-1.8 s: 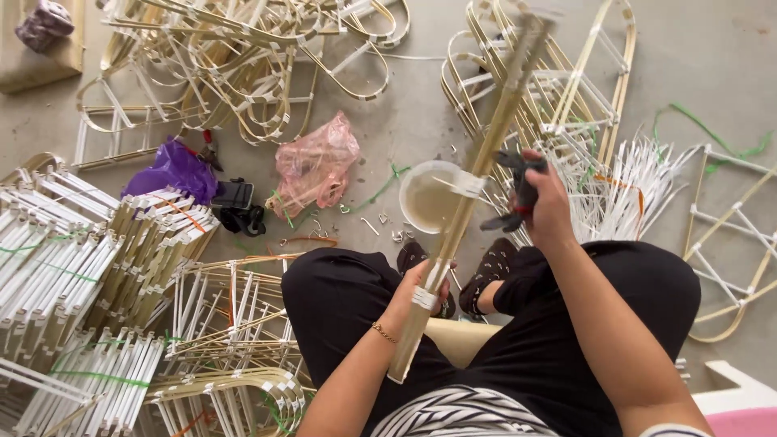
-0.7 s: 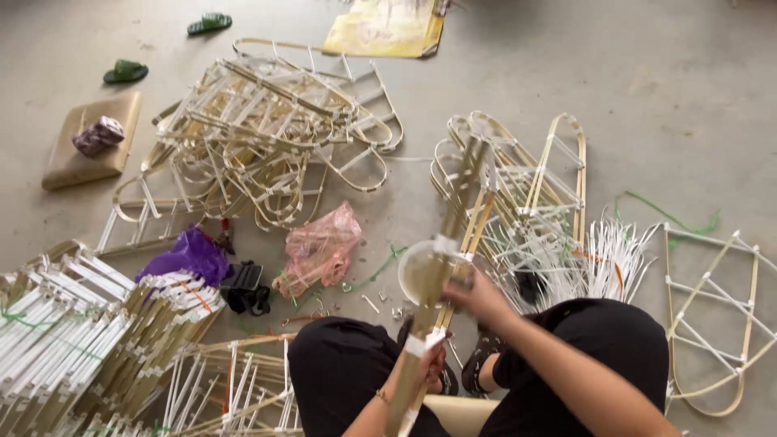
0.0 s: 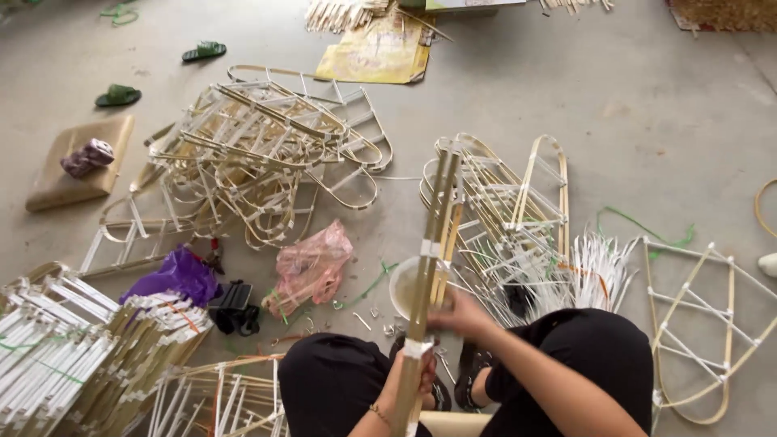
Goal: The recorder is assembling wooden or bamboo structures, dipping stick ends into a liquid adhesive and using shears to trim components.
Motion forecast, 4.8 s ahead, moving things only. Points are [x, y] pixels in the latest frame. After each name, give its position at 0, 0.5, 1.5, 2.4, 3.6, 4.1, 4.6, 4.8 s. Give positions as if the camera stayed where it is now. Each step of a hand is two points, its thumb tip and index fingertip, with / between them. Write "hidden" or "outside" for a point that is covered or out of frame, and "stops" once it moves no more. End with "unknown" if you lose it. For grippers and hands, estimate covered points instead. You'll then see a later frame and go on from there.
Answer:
black shears with red-trimmed handles: [439, 311] [451, 312] [428, 326] [444, 305] [444, 293] [463, 299] [448, 308] [446, 308]
U-shaped bamboo frame with white crossbars: [435, 273] [446, 275] [459, 211] [471, 205] [459, 218] [456, 229] [495, 269] [509, 272]
left hand: [432, 348]/[435, 350] [432, 342]/[443, 346] [438, 347]/[443, 335] [403, 329]/[389, 302] [433, 350]/[437, 328] [421, 376]/[428, 353] [437, 345]/[442, 336] [431, 334]/[435, 322]
right hand: [429, 310]/[443, 269] [436, 300]/[440, 286] [432, 307]/[440, 292] [447, 319]/[433, 302] [429, 305]/[436, 295] [455, 299]/[448, 293] [431, 296]/[431, 302] [433, 294]/[435, 299]

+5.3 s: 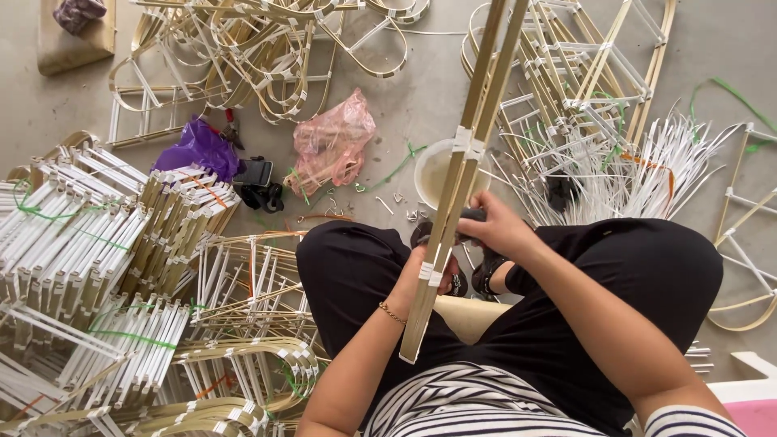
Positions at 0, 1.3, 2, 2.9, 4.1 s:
black shears with red-trimmed handles: [469, 226] [513, 205] [497, 217] hidden [479, 230]
U-shaped bamboo frame with white crossbars: [467, 152] [499, 211] [461, 229] [457, 246] [406, 119]
left hand: [444, 248]/[456, 245] [433, 294]/[452, 292] [454, 258]/[460, 258] [455, 272]/[458, 276] [361, 157]/[364, 154]
right hand: [458, 219]/[472, 210] [493, 177]/[487, 184] [474, 201]/[472, 191] [458, 214]/[463, 199] [481, 209]/[460, 199]

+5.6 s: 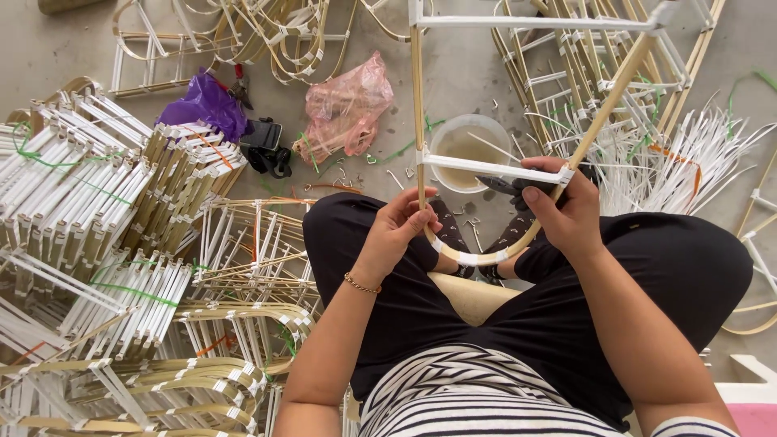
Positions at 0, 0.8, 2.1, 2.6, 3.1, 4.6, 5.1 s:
black shears with red-trimmed handles: [524, 189] [552, 169] [745, 161] [666, 208] [624, 233] hidden hidden
U-shaped bamboo frame with white crossbars: [522, 73] [498, 115] hidden hidden hidden hidden hidden
U-shaped bamboo frame with white crossbars: [662, 67] [662, 67] [662, 67] [662, 67] [684, 17] [646, 263] [503, 63]
left hand: [427, 213]/[435, 192] [435, 246]/[439, 234] [391, 186]/[378, 171] [396, 186]/[381, 174] [412, 185]/[401, 174] [450, 202]/[463, 165] [424, 187]/[443, 167]
right hand: [525, 189]/[529, 165] [563, 155]/[553, 140] [763, 139]/[761, 123] [635, 261]/[647, 247] [612, 102]/[626, 99] unknown

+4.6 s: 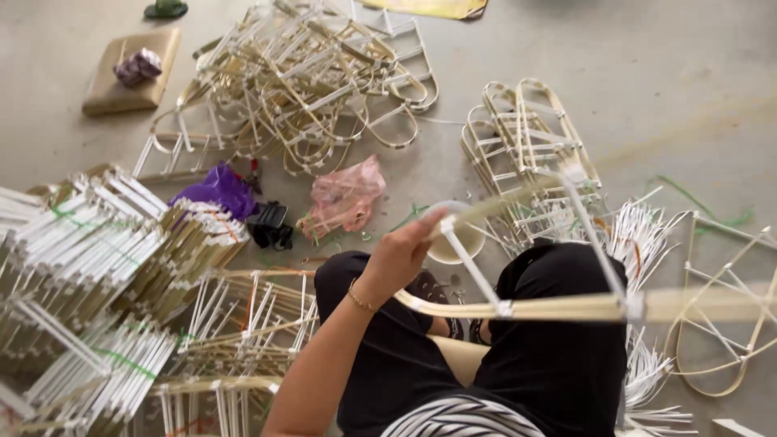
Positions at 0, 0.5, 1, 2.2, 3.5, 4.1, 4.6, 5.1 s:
black shears with red-trimmed handles: hidden hidden hidden hidden [612, 206] [440, 230] [428, 256] [489, 222]
U-shaped bamboo frame with white crossbars: [571, 249] [445, 124] [395, 133] [445, 105] [453, 133] [421, 141] [461, 144] [453, 152]
left hand: [433, 238]/[443, 206] [411, 229]/[427, 215] [415, 232]/[424, 216] [431, 237]/[423, 209] [426, 272]/[434, 253] [430, 276]/[430, 261] [425, 277]/[433, 261] [414, 294]/[424, 279]

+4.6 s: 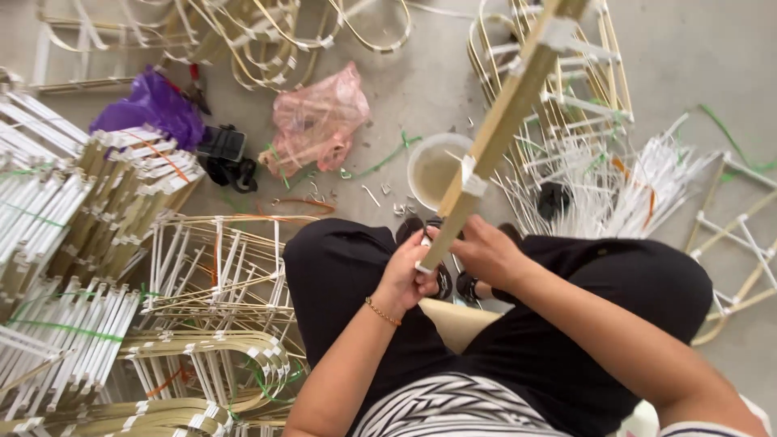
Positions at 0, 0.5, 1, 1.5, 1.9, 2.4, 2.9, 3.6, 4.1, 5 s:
black shears with red-trimmed handles: [442, 231] [514, 177] [486, 188] [517, 184] [471, 270] [488, 205] [484, 239] [500, 206] [485, 217] [518, 175]
U-shaped bamboo frame with white crossbars: [516, 97] [487, 103] [474, 139] [534, 146] [485, 156] [479, 285] [415, 271] [429, 261] [478, 322] [465, 269]
left hand: [433, 242]/[442, 221] [420, 262]/[431, 242] [450, 253]/[459, 256] [452, 265]/[465, 262] [432, 284]/[443, 274] [411, 293]/[432, 304] [441, 263]/[451, 263] [382, 236]/[385, 249] [451, 269]/[457, 255] [460, 264]/[470, 280]
right hand: [458, 214]/[440, 200] [507, 172]/[498, 169] [482, 202]/[474, 202] [501, 234]/[492, 218] [495, 251]/[480, 233] [473, 207]/[462, 204] [488, 249]/[470, 226] [490, 241]/[482, 217] [491, 216]/[487, 220] [503, 186]/[496, 170]

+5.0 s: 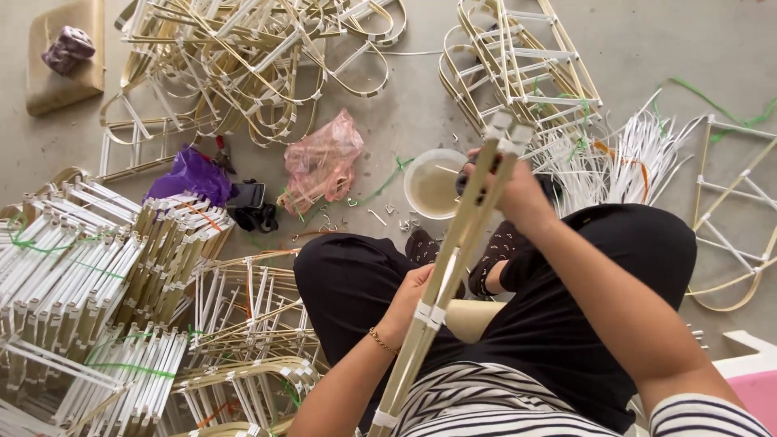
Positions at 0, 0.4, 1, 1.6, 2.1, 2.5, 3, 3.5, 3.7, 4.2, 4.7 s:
black shears with red-trimmed handles: [476, 182] [462, 213] [523, 193] [492, 197] [520, 195] [459, 272] [475, 214] [469, 237] [484, 243] [532, 226] [547, 236]
U-shaped bamboo frame with white crossbars: [447, 273] [454, 270] [481, 140] [530, 161] [541, 134] [439, 90] [481, 100] [504, 80] [503, 94] [439, 181] [447, 221]
left hand: [442, 270]/[455, 284] [443, 272]/[453, 285] [435, 286]/[445, 272] [443, 285]/[457, 278] [443, 291]/[452, 276] [442, 278]/[445, 269] [452, 292]/[453, 285] [413, 268]/[386, 247] [418, 279]/[389, 243] [383, 235]/[378, 212] [392, 259]/[385, 230]
right hand: [463, 193]/[459, 182] [463, 194]/[458, 189] [531, 173]/[508, 168] [475, 197]/[472, 187] [495, 185]/[487, 183] [451, 255]/[448, 233] [456, 226]/[464, 198] [466, 242]/[458, 227] [479, 239]/[473, 235] [555, 193]/[515, 214] [522, 238]/[516, 221]

